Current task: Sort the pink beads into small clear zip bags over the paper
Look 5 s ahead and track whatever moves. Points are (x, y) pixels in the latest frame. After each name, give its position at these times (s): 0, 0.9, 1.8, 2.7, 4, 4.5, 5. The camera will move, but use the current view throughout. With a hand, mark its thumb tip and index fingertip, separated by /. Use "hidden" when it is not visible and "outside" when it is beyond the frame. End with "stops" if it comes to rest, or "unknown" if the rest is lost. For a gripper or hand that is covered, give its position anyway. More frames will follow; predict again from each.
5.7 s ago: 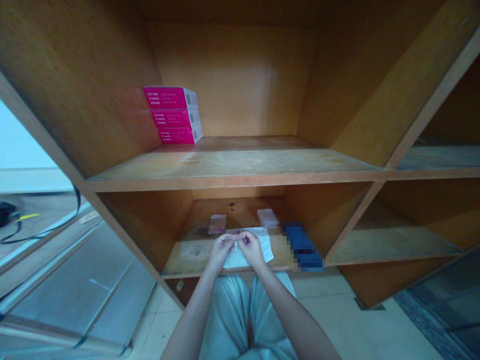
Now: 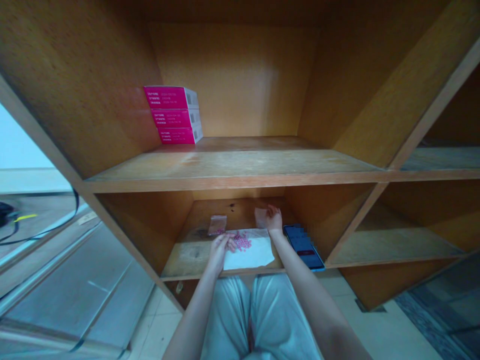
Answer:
small clear zip bag: (217, 224) (218, 224) (203, 215) (221, 240) (216, 238) stops
left hand: (230, 235)/(235, 236) (222, 232)/(218, 223) (199, 218)/(198, 217) (215, 236)/(213, 235) unknown
right hand: (269, 211)/(266, 207) (253, 232)/(246, 226) (254, 232)/(247, 226) (255, 229)/(251, 221) (226, 236)/(221, 238) (224, 240)/(223, 241) (221, 241)/(225, 243)

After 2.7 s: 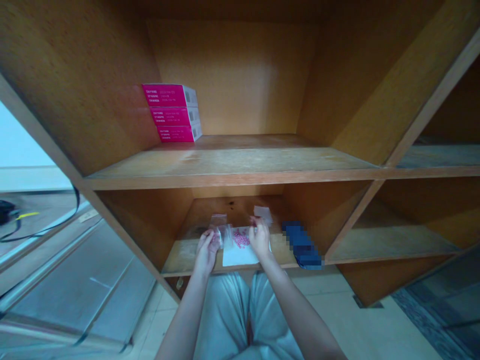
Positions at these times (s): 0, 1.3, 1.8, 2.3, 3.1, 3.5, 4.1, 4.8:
right hand: (254, 227)/(250, 219) (225, 233)/(220, 236) (224, 237)/(222, 238) (220, 239)/(224, 241) (228, 229)/(226, 223) unknown

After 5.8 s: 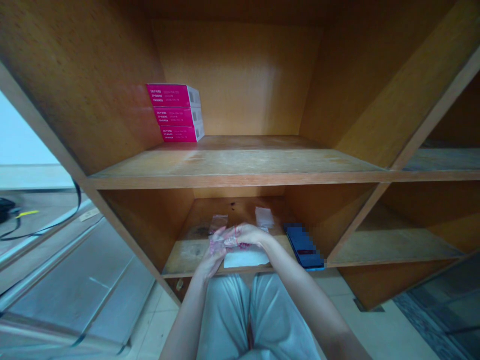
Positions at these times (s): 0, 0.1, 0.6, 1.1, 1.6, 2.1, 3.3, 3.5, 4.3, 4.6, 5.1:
small clear zip bag: (223, 241) (224, 241) (223, 238) (223, 237) (228, 237) (238, 236) (244, 233) (244, 233) (244, 231) (234, 231) (224, 238)
left hand: (227, 250)/(224, 229) (226, 249)/(223, 230) (226, 241)/(224, 231) (226, 241)/(224, 230) (232, 242)/(230, 232) (243, 242)/(242, 232) (254, 241)/(252, 231) (256, 242)/(254, 229) (252, 237)/(250, 227) (242, 236)/(241, 227) (229, 242)/(226, 238)
right hand: (228, 245)/(226, 245) (228, 246)/(225, 246) (234, 239)/(231, 240) (261, 221)/(251, 216) (261, 230)/(254, 221) (259, 229)/(251, 224) (259, 228)/(250, 224) (259, 228)/(250, 223) (260, 229)/(251, 224) (259, 230)/(251, 224) (255, 226)/(247, 223)

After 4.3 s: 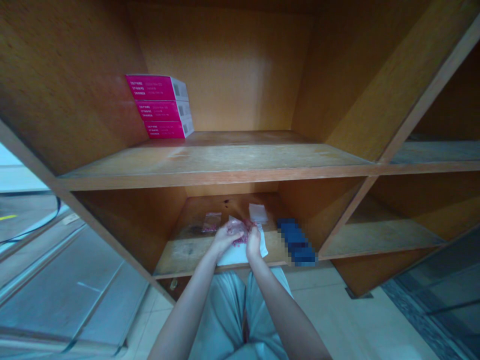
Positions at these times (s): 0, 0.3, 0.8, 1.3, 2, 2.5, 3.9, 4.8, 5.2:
small clear zip bag: (236, 228) (226, 229) (217, 236) (217, 236) (218, 234) (227, 229) (230, 249) stops
left hand: (244, 234)/(243, 224) (235, 233)/(233, 225) (222, 240)/(219, 236) (221, 240)/(220, 236) (218, 238)/(219, 228) (220, 241)/(222, 234) (227, 238)/(228, 236) stops
right hand: (253, 226)/(244, 221) (253, 226)/(244, 221) (248, 222)/(240, 220) (249, 221)/(240, 220) (225, 235)/(227, 234) (237, 232)/(236, 229) (239, 236)/(235, 231) (238, 236)/(235, 240) (233, 240)/(232, 241)

